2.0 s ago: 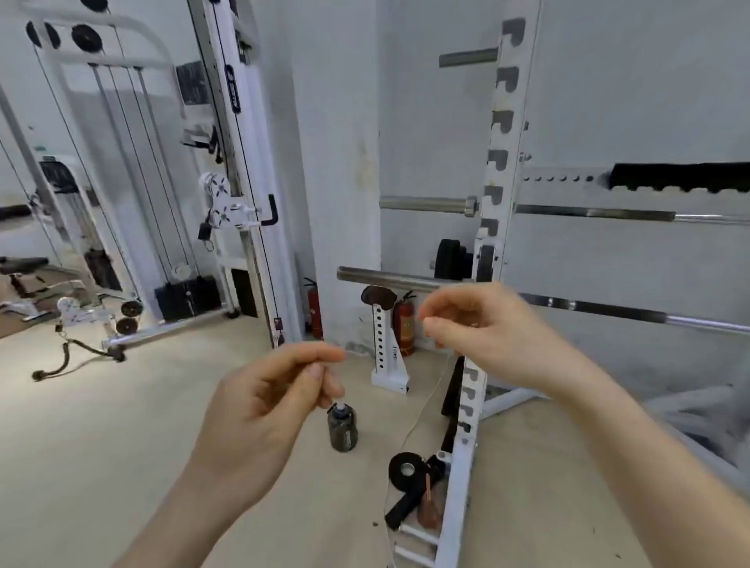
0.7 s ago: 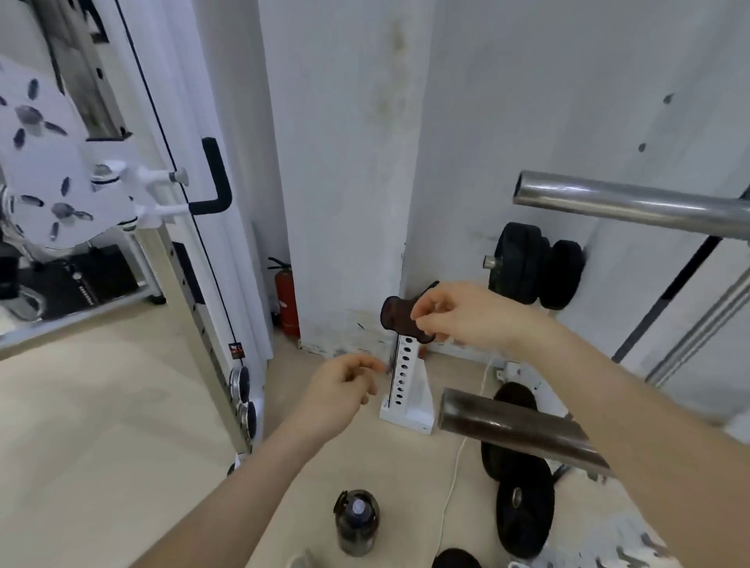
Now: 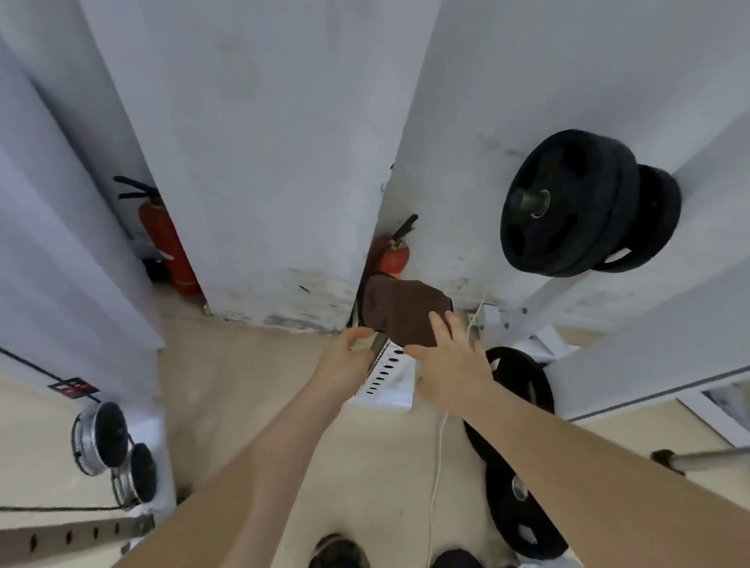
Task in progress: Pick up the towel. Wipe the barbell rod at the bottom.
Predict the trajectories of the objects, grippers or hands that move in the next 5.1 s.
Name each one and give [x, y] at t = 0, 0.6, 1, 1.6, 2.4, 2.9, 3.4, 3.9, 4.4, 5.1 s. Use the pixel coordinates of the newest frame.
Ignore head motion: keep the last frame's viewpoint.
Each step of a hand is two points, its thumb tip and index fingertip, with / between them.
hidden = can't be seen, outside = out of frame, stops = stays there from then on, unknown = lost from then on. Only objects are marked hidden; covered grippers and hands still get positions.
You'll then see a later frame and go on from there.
dark olive-brown towel: [404, 308] [416, 299] [468, 444] hidden hidden hidden hidden hidden hidden outside
left hand: [374, 347]/[376, 328] [401, 308]/[408, 278] [470, 304]/[476, 297] unknown
right hand: [423, 373]/[399, 343] [412, 311]/[412, 287] [486, 306]/[460, 318] unknown

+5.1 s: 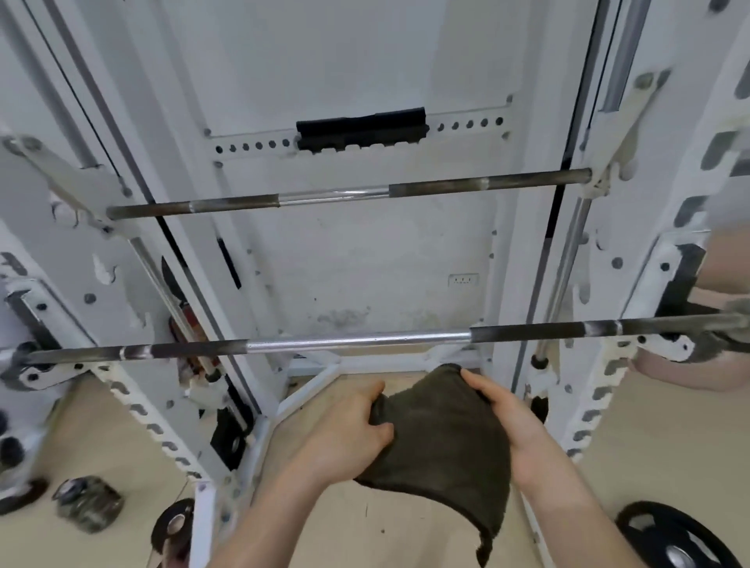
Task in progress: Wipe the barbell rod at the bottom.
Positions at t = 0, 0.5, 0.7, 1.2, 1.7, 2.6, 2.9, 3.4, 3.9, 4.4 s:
dark olive-brown towel: [445, 447] [461, 383] [476, 366] [465, 349] [448, 358] [419, 358] [403, 352] [453, 345] [413, 348] [391, 343]
left hand: [390, 420]/[397, 402] [429, 341]/[415, 302] [462, 354]/[456, 305] [467, 337]/[456, 328] [452, 346]/[434, 341] [384, 354]/[382, 324] [358, 343]/[358, 335] [306, 328]/[308, 333] [314, 344]/[321, 334] [263, 332]/[263, 328]
right hand: [458, 373]/[438, 394] [497, 367]/[491, 369] [494, 374]/[490, 374] [497, 340]/[485, 320] [502, 332]/[493, 329] [431, 337]/[419, 321] [395, 343]/[409, 335] [418, 328]/[431, 331] [379, 348]/[398, 341] [337, 349]/[371, 343]

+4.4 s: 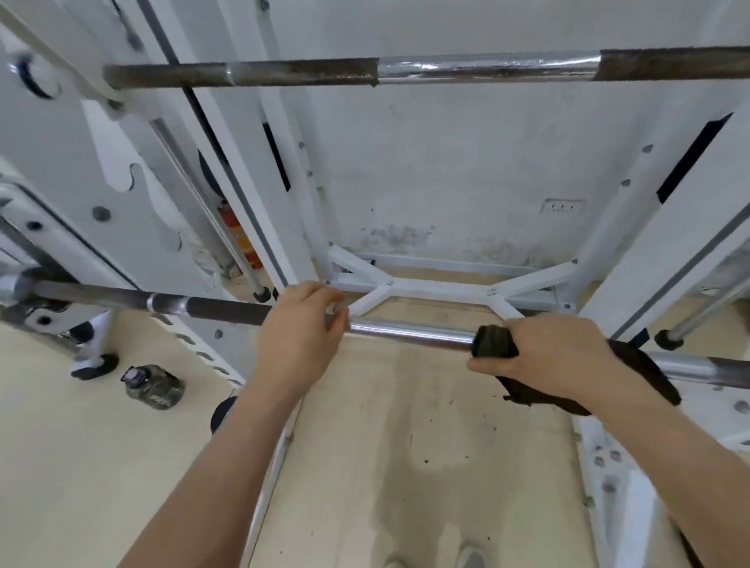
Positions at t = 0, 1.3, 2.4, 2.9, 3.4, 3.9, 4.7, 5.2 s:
dark olive-brown towel: [562, 369] [408, 387] [660, 379] [694, 380] outside outside outside outside
left hand: [345, 308]/[343, 299] [321, 321]/[334, 310] [640, 374]/[630, 356] [728, 348]/[647, 353] outside outside outside [719, 348]/[682, 351]
right hand: [463, 358]/[514, 352] [342, 303]/[362, 307] [737, 358]/[719, 330] outside outside outside outside outside

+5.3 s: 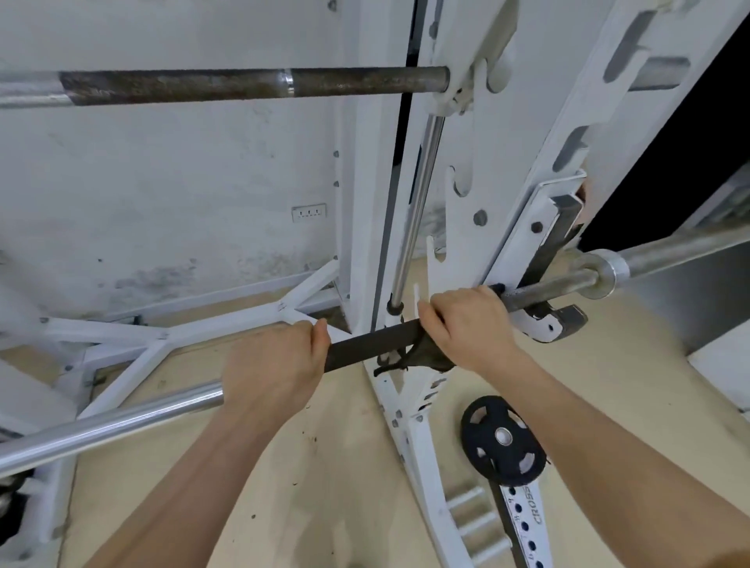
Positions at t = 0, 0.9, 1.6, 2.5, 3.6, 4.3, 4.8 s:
dark olive-brown towel: [436, 345] [387, 348] [235, 389] outside outside outside outside
left hand: [314, 331]/[298, 354] [291, 297]/[294, 335] [87, 435]/[119, 427] outside outside outside outside
right hand: [421, 296]/[446, 324] [296, 358]/[300, 346] [140, 405]/[139, 413] outside outside outside outside

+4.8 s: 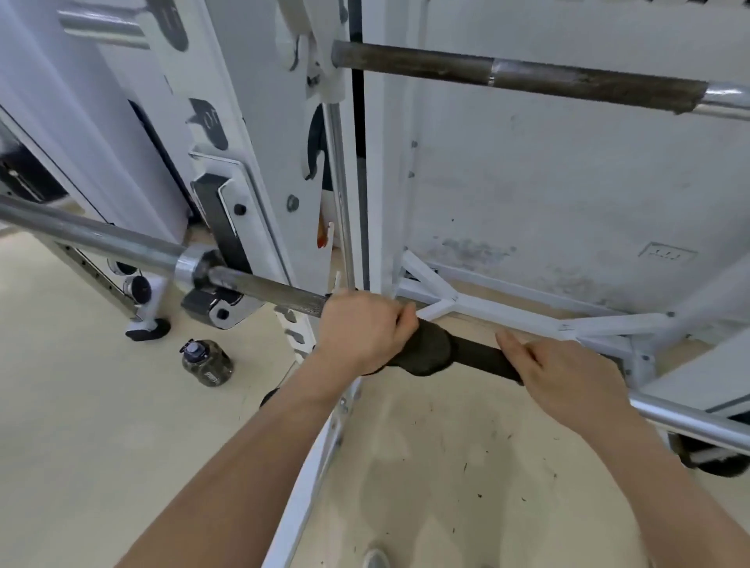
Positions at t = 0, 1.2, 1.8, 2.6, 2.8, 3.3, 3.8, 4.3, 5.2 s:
dark olive-brown towel: [410, 348] [514, 369] [447, 357] [470, 355] [474, 390] [614, 406] [699, 433] [662, 428] outside
left hand: [410, 303]/[379, 331] [491, 365]/[493, 342] [402, 346]/[428, 332] [363, 335]/[392, 291] [384, 329]/[412, 293] [452, 340]/[468, 341] [514, 363]/[511, 355] [530, 348]/[495, 369] [641, 368]/[618, 391]
right hand: [504, 328]/[533, 379] [505, 390]/[489, 342] [466, 368]/[466, 312] [381, 322]/[384, 305] [449, 354]/[465, 361] [584, 392]/[614, 391] [651, 418]/[678, 422] [635, 416]/[647, 415] [694, 432]/[695, 430]

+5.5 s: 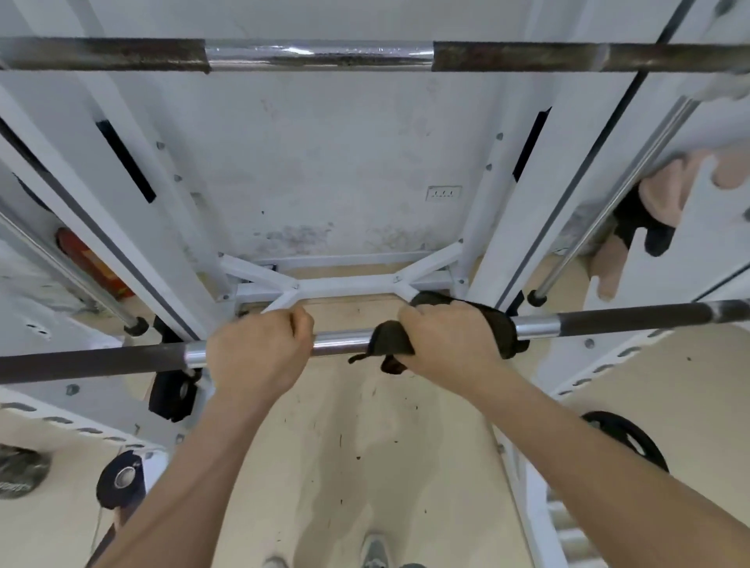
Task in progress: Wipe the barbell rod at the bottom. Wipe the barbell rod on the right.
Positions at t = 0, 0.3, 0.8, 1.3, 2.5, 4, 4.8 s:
dark olive-brown towel: [451, 331] [504, 378] [580, 330] [622, 326] [725, 331] outside outside
left hand: [300, 307]/[287, 335] [380, 314]/[370, 341] [440, 328]/[432, 322] [563, 357]/[575, 311] [665, 325]/[634, 321] outside outside
right hand: [397, 339]/[416, 332] [457, 362]/[467, 348] [544, 339]/[555, 330] [601, 358]/[604, 301] [745, 325]/[714, 306] outside outside

